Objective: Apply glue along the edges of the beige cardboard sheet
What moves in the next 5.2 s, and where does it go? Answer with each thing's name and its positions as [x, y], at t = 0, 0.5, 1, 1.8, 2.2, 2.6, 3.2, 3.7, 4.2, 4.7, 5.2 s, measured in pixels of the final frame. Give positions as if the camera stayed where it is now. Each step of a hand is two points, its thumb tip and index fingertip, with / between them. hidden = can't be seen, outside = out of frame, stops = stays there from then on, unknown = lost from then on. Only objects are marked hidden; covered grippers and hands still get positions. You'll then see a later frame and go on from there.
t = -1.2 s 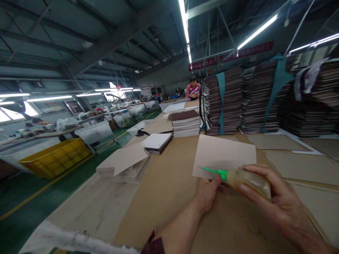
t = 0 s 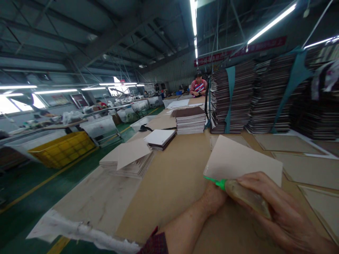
beige cardboard sheet: [242, 164] [245, 167] [243, 163] [242, 161] [241, 161] [243, 162] [242, 162] [242, 169] stops
glue bottle with green nozzle: [244, 197] [255, 179] [244, 192] [251, 177] [247, 186] [255, 174] [253, 174] [262, 153] [262, 155] [261, 154] [270, 155]
left hand: [242, 182]/[239, 182] [245, 183]/[243, 181] [244, 180]/[239, 174] [242, 181]/[238, 177] [241, 180]/[237, 177] [241, 181]/[237, 177] [240, 180]/[237, 178] [240, 181]/[240, 181] [238, 182]/[238, 179] [238, 182]/[240, 182] [238, 181]/[239, 184]
right hand: [247, 193]/[239, 185] [252, 183]/[251, 172] [248, 192]/[242, 181] [248, 182]/[246, 171] [250, 185]/[244, 175] [250, 179]/[249, 169] [249, 179]/[246, 169] [258, 156]/[261, 145] [258, 156]/[260, 146] [258, 153]/[259, 144] [265, 156]/[266, 145]

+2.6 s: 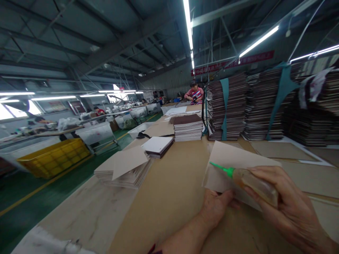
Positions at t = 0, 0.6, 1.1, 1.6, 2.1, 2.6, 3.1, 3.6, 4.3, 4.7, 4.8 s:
beige cardboard sheet: [240, 171] [239, 171] [240, 178] [242, 179] [240, 179] [241, 180] [243, 181] [243, 181] [243, 180] [242, 180] [240, 179]
glue bottle with green nozzle: [252, 184] [249, 184] [257, 162] [257, 165] [256, 163] [265, 164] [273, 167] [293, 174] [310, 183] [325, 190] [318, 187]
left hand: [239, 191]/[236, 187] [238, 190]/[235, 187] [238, 191]/[238, 191] [237, 192]/[237, 189] [237, 192]/[239, 192] [236, 191]/[238, 195] [235, 193]/[239, 206] [238, 192]/[237, 200] [239, 192]/[236, 200] [238, 192]/[234, 198] [238, 192]/[234, 197]
right hand: [248, 189]/[246, 178] [246, 190]/[243, 178] [253, 165]/[255, 154] [253, 166]/[255, 156] [253, 163]/[253, 154] [260, 165]/[260, 155] [271, 169]/[269, 158] [282, 173]/[280, 163] [299, 181]/[297, 172] [312, 186]/[312, 177] [310, 186]/[310, 176]

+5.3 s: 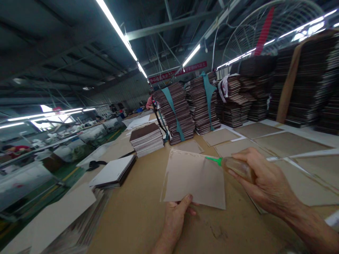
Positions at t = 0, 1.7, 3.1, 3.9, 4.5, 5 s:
beige cardboard sheet: [194, 179] hidden [190, 177] [188, 176] stops
glue bottle with green nozzle: [236, 168] [247, 169] [250, 172] [255, 188] [254, 216] [255, 217]
right hand: [233, 170]/[232, 161] [240, 169]/[241, 162] [245, 176]/[244, 167] [251, 189]/[250, 176] [250, 216]/[242, 202] [253, 223]/[244, 206]

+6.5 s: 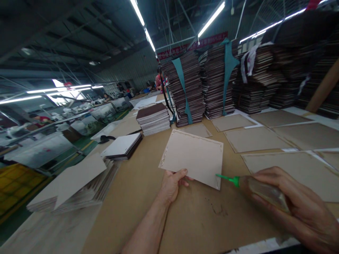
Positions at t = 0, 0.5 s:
right hand: [256, 194]/[250, 180] [254, 198]/[248, 186]

